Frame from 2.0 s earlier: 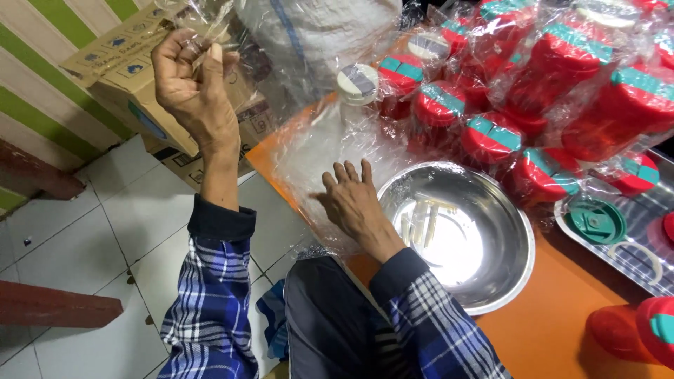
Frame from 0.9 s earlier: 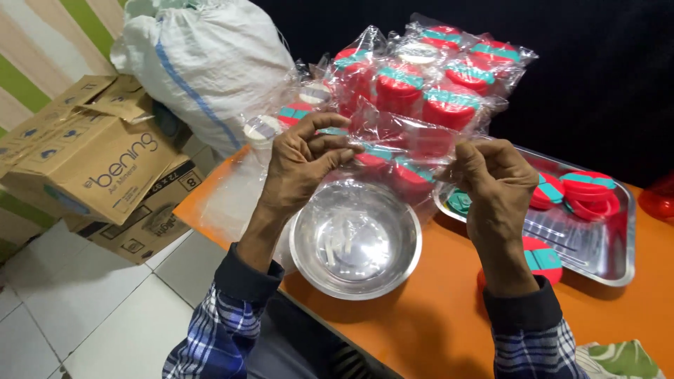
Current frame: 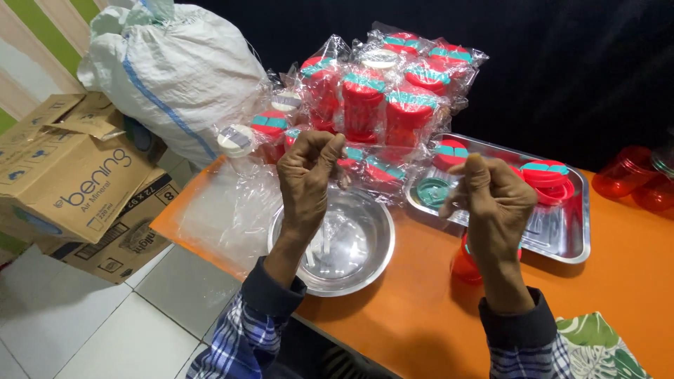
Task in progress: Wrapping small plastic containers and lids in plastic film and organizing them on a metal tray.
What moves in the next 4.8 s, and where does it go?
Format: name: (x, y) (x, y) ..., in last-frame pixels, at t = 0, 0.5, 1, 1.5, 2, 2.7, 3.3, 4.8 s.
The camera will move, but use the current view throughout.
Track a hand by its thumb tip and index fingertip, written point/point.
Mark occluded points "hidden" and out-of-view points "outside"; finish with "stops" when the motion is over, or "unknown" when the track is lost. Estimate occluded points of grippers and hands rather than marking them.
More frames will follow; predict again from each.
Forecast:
clear plastic bag: (390, 171) (340, 151) (397, 207) (436, 278) (434, 311) (436, 339) (431, 353) (417, 310)
left hand: (341, 135)/(340, 143) (274, 135)/(280, 145) (360, 230)/(336, 163) (381, 253)/(404, 238) (418, 257)/(414, 249) (452, 308)/(446, 302) (435, 315)/(431, 316) (412, 306)/(427, 265)
right hand: (474, 156)/(455, 172) (409, 248)/(402, 231) (473, 221)/(489, 179) (518, 215)/(489, 198) (499, 263)/(492, 260) (471, 298)/(473, 294) (472, 303)/(465, 299) (475, 354)/(478, 290)

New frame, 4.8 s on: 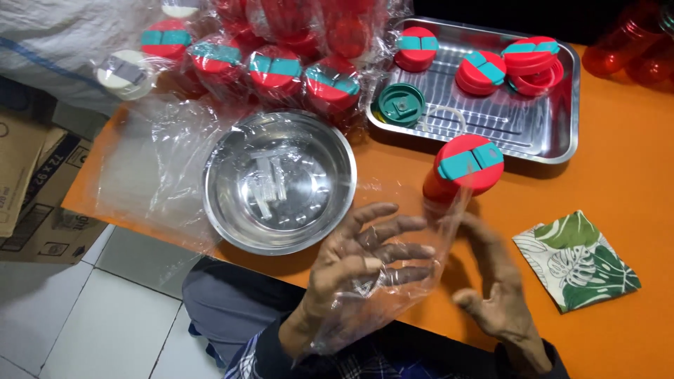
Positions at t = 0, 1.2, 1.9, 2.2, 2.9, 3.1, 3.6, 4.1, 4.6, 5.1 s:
clear plastic bag: (384, 268) (407, 276) (418, 284) (431, 286) (430, 281) (424, 277) (423, 273) (441, 277) (437, 260) (429, 253)
red tumbler with red and teal lid: (463, 171) (463, 171) (463, 171) (463, 171) (461, 169) (461, 166) (511, 157) (477, 177) (455, 182) (455, 176)
left hand: (378, 264)/(392, 209) (383, 241)/(405, 207) (410, 233)/(410, 233) (406, 258)/(409, 256) (391, 240)/(410, 251) (380, 234)/(403, 242) (405, 210)/(410, 226) (424, 211)/(436, 215) (447, 215)/(408, 157) (460, 220)/(398, 131)
right hand: (456, 298)/(457, 219) (436, 302)/(450, 316) (443, 224)/(439, 221) (447, 223)/(442, 225) (472, 194)/(442, 132) (462, 192)/(452, 133) (500, 176)/(522, 95) (455, 193)/(482, 125) (446, 185)/(466, 133) (438, 196)/(463, 133)

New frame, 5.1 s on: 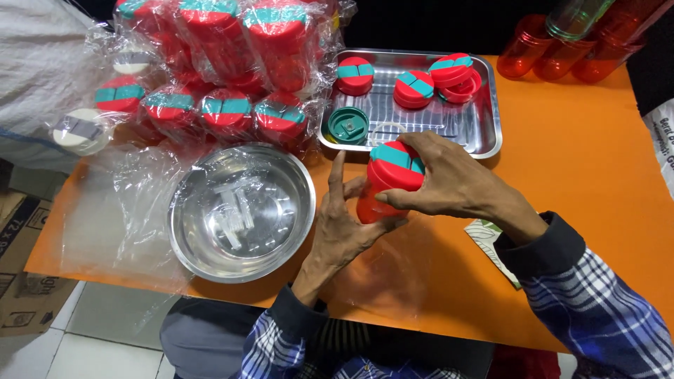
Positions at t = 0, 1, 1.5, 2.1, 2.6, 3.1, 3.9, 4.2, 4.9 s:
clear plastic bag: (384, 253) (387, 214) (389, 206) (391, 198) (390, 201) (393, 198) (397, 174) (387, 187) (390, 199)
red tumbler with red and teal lid: (390, 181) (388, 175) (383, 194) (386, 195) (388, 196) (385, 206) stops
left hand: (407, 219)/(340, 149) (407, 206)/(356, 141) (404, 219)/(359, 158) (408, 233)/(390, 172) (376, 189)/(380, 170) (345, 177)/(382, 161) (391, 212)/(379, 181) (380, 195)/(373, 188) (387, 237)/(351, 183)
right hand: (382, 200)/(397, 143) (378, 199)/(394, 139) (395, 161)/(395, 163) (411, 147)/(409, 151) (427, 169)/(420, 166) (452, 146)/(434, 133) (443, 114)/(441, 102) (407, 150)/(391, 153) (386, 220)/(400, 188)

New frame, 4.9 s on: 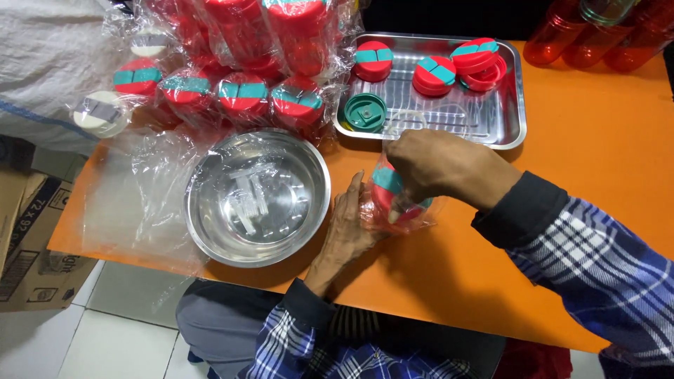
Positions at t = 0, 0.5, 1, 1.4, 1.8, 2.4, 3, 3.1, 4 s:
clear plastic bag: (400, 189) (402, 188) (402, 189) (405, 188) (411, 182) (414, 184) (420, 183) (422, 183) (427, 188)
red tumbler with red and teal lid: (395, 195) (392, 199) (393, 201) (394, 201) (414, 202) stops
left hand: (397, 228)/(362, 173) (383, 230)/(369, 179) (388, 234)/(377, 187) (393, 234)/(370, 182) (405, 255)/(353, 184) (380, 192)/(383, 175) (371, 176)/(361, 174) (372, 180)/(361, 173) (365, 151)/(352, 95)
right hand: (396, 211)/(411, 179) (404, 214)/(410, 192) (414, 210)/(418, 197) (420, 210)/(431, 200) (428, 181)/(455, 168) (477, 167)/(463, 168) (497, 155)/(495, 162) (495, 162)/(482, 154) (567, 119)/(569, 93)

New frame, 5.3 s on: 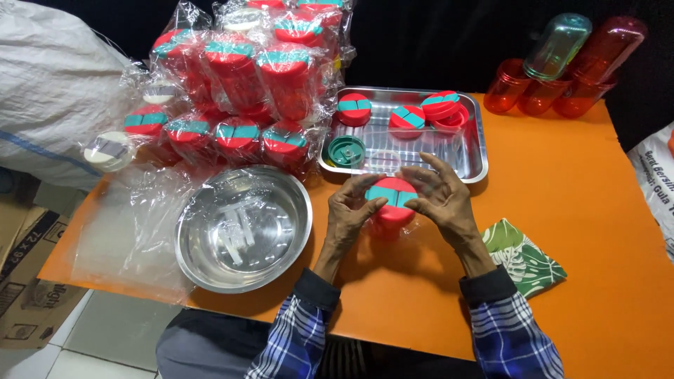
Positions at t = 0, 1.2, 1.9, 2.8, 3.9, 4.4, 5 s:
clear plastic bag: (393, 198) (396, 207) (396, 207) (393, 209) (399, 214) stops
left hand: (388, 200)/(378, 175) (387, 205)/(378, 181) (380, 197)/(377, 186) (367, 196)/(372, 186) (391, 235)/(375, 211) (388, 240)/(386, 184) (384, 242)/(386, 190)
right hand: (405, 206)/(425, 151) (404, 211)/(420, 169) (409, 198)/(412, 183) (419, 202)/(412, 191) (422, 211)/(430, 229) (487, 204)/(449, 204) (432, 236)/(428, 239)

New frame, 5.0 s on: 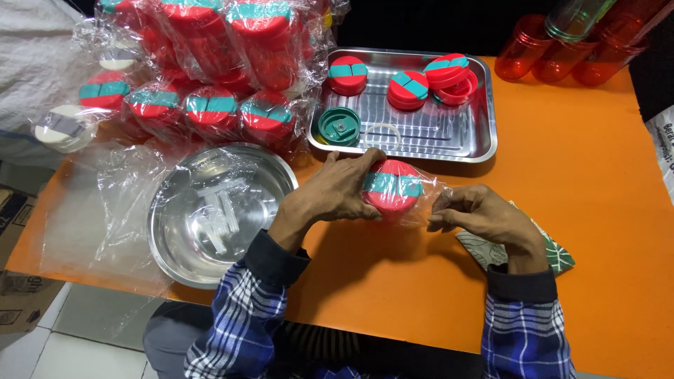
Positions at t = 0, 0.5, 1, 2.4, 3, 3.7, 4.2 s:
clear plastic bag: (400, 195) (400, 194) (404, 194) (389, 188) stops
left hand: (380, 224)/(383, 166) (381, 224)/(388, 168) (377, 220)/(388, 165) (360, 189)/(361, 186) (349, 209)/(335, 192) (375, 221)/(358, 184) (395, 222)/(364, 179)
right hand: (433, 217)/(428, 220) (418, 207)/(415, 211) (456, 167)/(478, 137) (374, 215)/(407, 160) (375, 211)/(411, 161) (372, 207)/(415, 166) (374, 193)/(421, 166)

